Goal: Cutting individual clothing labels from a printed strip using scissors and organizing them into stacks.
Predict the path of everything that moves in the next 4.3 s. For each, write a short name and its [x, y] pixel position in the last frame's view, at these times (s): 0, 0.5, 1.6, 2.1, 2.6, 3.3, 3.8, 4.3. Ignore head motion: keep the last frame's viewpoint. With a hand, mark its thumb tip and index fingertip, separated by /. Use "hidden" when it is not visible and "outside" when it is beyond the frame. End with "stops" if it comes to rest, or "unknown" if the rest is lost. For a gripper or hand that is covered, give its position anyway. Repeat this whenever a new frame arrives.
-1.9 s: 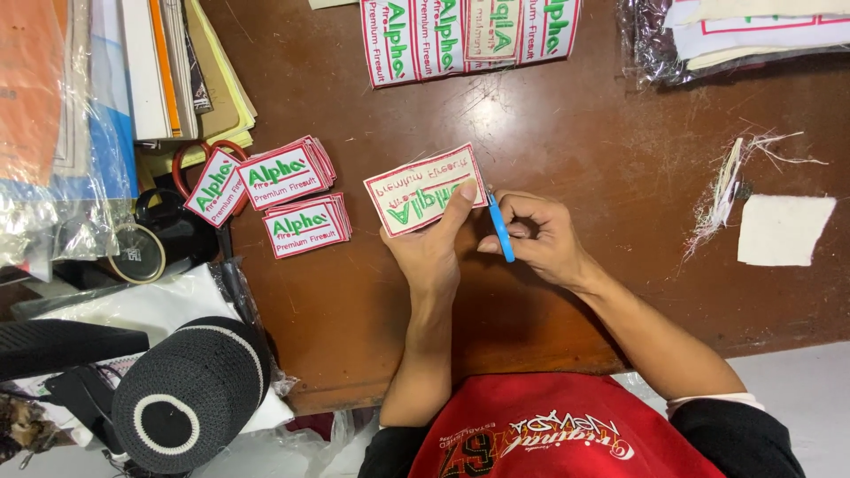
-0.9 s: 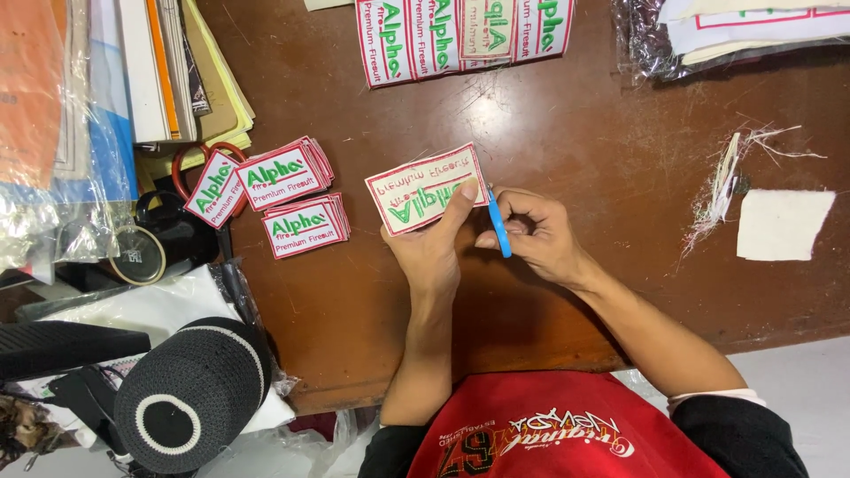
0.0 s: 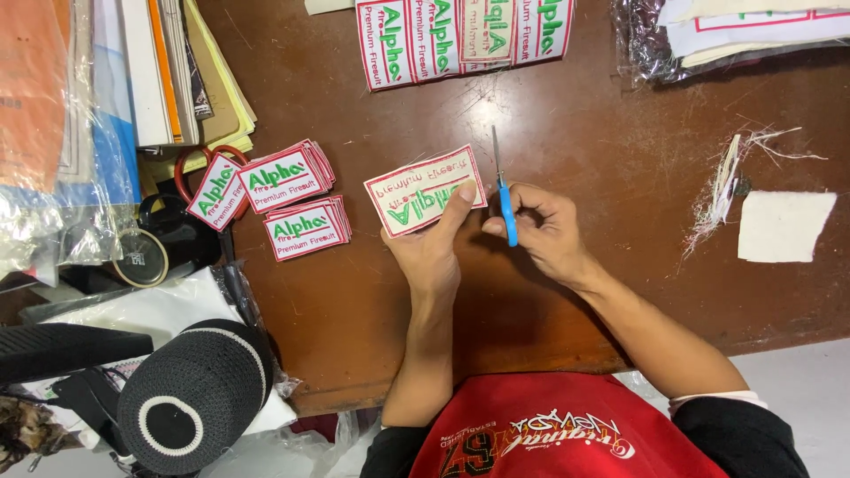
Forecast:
white Alpha label with red border: [425, 191] [397, 192] [394, 193] [395, 188] [384, 185] [378, 186] stops
blue-handled scissors: [505, 194] [481, 221] [476, 220] [489, 208] [474, 222] stops
left hand: [478, 191]/[433, 168] [442, 184]/[396, 174] [439, 179]/[403, 177] [438, 183]/[405, 173] [435, 179]/[395, 168] [433, 178]/[394, 170] stops
right hand: [478, 222]/[506, 230] [469, 259]/[497, 255] [460, 254]/[494, 254] [473, 242]/[502, 245] [464, 263]/[497, 260] stops

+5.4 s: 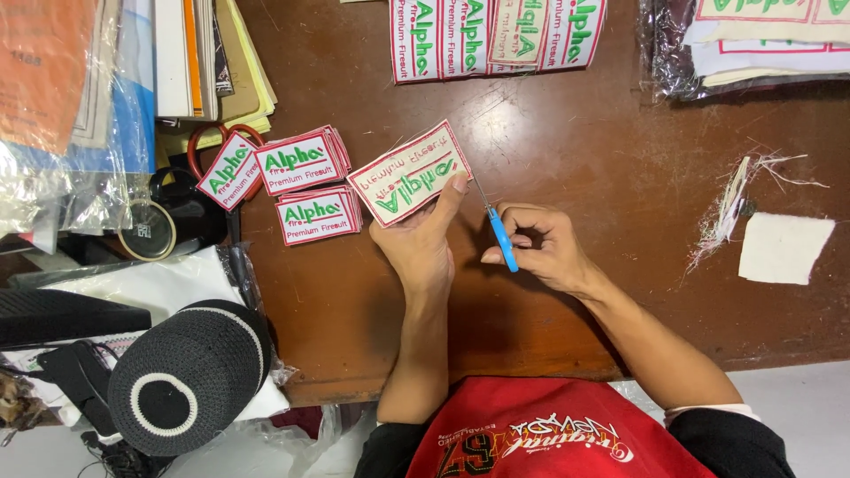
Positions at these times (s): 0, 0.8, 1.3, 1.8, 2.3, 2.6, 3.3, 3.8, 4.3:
white Alpha label with red border: [410, 173] [473, 222] [512, 177] [441, 187] [434, 187] [433, 192] [432, 193] [433, 193] [444, 194]
blue-handled scissors: [494, 216] [555, 182] [597, 156] [520, 204] [503, 217] [502, 218] [500, 216] [501, 216] [510, 214]
left hand: [461, 172]/[421, 160] [510, 225]/[490, 203] [421, 181]/[489, 133] [483, 169]/[456, 160] [470, 177]/[432, 164] [474, 179]/[437, 170] [471, 181]/[438, 173] [473, 179]/[439, 171] [487, 186]/[451, 172]
right hand: [479, 255]/[511, 255] [543, 209]/[534, 221] [548, 183]/[573, 196] [491, 242]/[520, 246] [489, 257]/[517, 257] [489, 257]/[517, 257] [483, 251]/[516, 255] [487, 253]/[518, 255] [489, 250]/[520, 250]

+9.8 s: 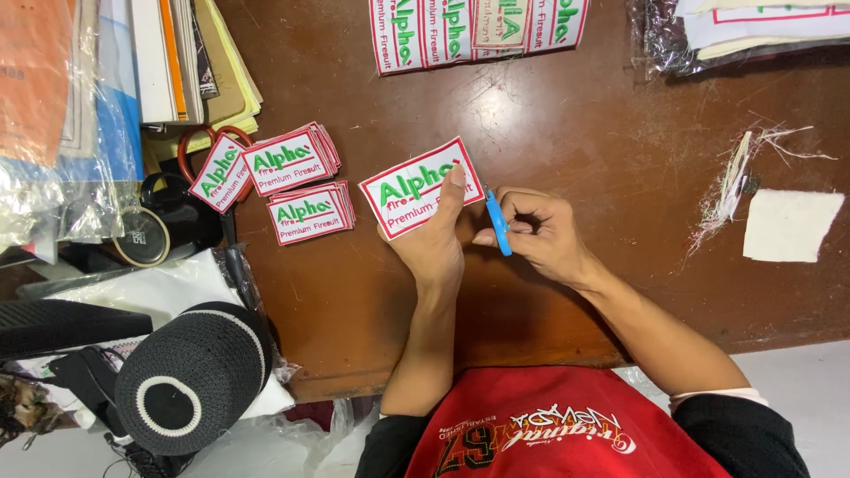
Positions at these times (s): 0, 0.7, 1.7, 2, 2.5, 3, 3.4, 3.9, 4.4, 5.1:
white Alpha label with red border: [421, 187] [415, 185] [438, 171] [444, 175] [406, 115] [371, 142] [383, 217] [439, 269] [466, 234] [413, 238]
blue-handled scissors: [491, 203] [537, 161] [518, 193] [522, 199] [485, 133] [466, 158] [468, 242] [499, 228] [523, 208] [482, 260]
left hand: [464, 172]/[428, 165] [449, 166]/[426, 166] [471, 149]/[477, 174] [478, 156]/[494, 192] [442, 93]/[446, 128] [407, 140]/[405, 130] [425, 216]/[406, 205] [466, 270]/[451, 251] [435, 217]/[457, 191] [438, 232]/[417, 222]
right hand: [472, 236]/[507, 243] [503, 187]/[524, 209] [499, 192]/[524, 205] [496, 191]/[518, 206] [461, 145]/[491, 158] [447, 189]/[477, 204] [446, 274]/[471, 273] [485, 251]/[490, 263] [495, 241]/[524, 240] [467, 295]/[488, 294]

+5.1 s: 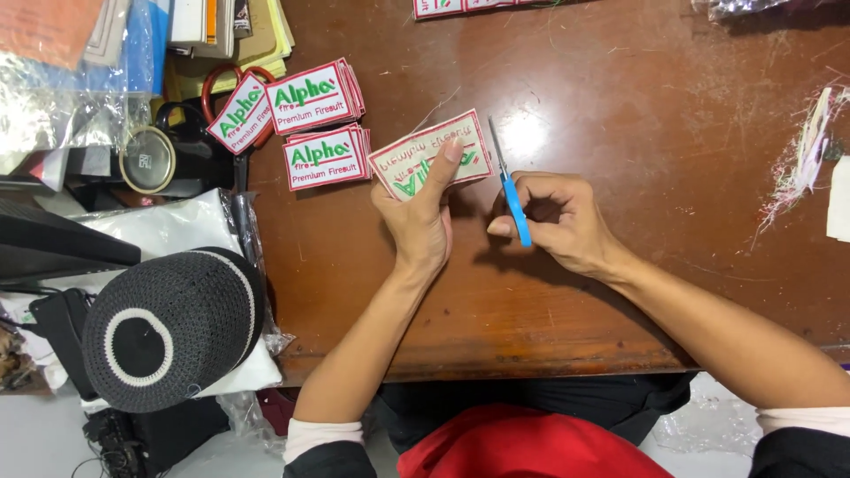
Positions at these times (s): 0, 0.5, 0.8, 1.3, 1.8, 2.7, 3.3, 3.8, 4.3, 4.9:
white Alpha label with red border: [430, 157] [431, 161] [433, 162] [434, 166] [435, 167] [433, 166] [436, 169] [437, 170] [434, 166] [473, 137]
blue-handled scissors: [509, 185] [501, 185] [501, 184] [503, 185] [504, 187] [503, 184] [504, 185] [505, 186] [548, 141] [558, 132]
left hand: [460, 148]/[436, 140] [458, 152]/[438, 148] [465, 151]/[447, 146] [475, 153]/[455, 147] [462, 159]/[442, 154] [465, 154]/[446, 147] [474, 155]/[451, 147] [476, 158]/[451, 148] [476, 158]/[451, 147] [495, 162]/[472, 149]
right hand: [488, 226]/[513, 230] [483, 231]/[511, 234] [481, 230]/[509, 233] [483, 229]/[513, 235] [485, 231]/[515, 234] [481, 226]/[515, 233] [481, 226]/[518, 232] [484, 226]/[518, 233] [513, 178]/[528, 202] [520, 164]/[554, 180]

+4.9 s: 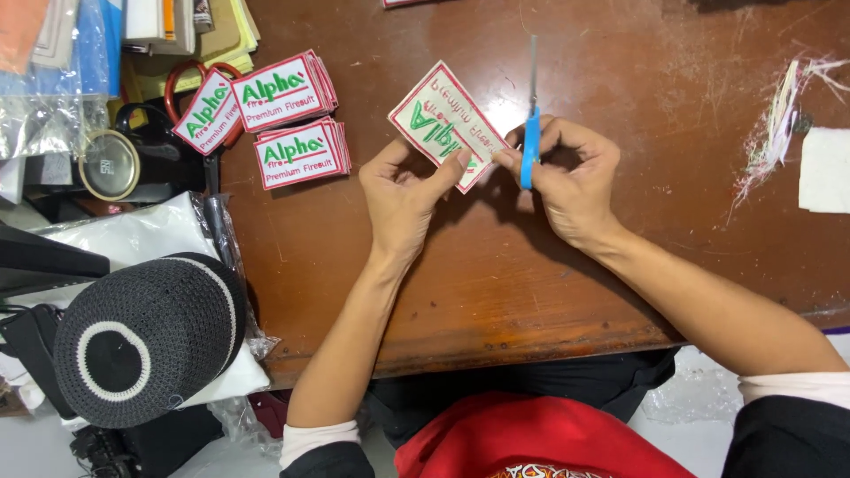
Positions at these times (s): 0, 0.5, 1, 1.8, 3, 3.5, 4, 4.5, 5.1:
white Alpha label with red border: [448, 126] [408, 125] [362, 99] [371, 102] [371, 103] [369, 103] [369, 102] [362, 102] [360, 101]
blue-handled scissors: [533, 117] [501, 136] [470, 178] [470, 178] [472, 179] [472, 178] [471, 179] [465, 179] [464, 179]
left hand: [471, 151]/[447, 138] [466, 140]/[453, 133] [426, 139]/[413, 132] [430, 142]/[414, 133] [433, 145]/[417, 135] [431, 146]/[415, 135] [430, 146]/[415, 134] [419, 144]/[413, 143] [418, 144]/[412, 142]
right hand: [497, 151]/[532, 166] [477, 178]/[508, 194] [467, 230]/[497, 229] [461, 230]/[490, 227] [465, 228]/[495, 227] [467, 224]/[498, 225] [463, 228]/[496, 228] [462, 232]/[502, 226] [461, 231]/[504, 225]

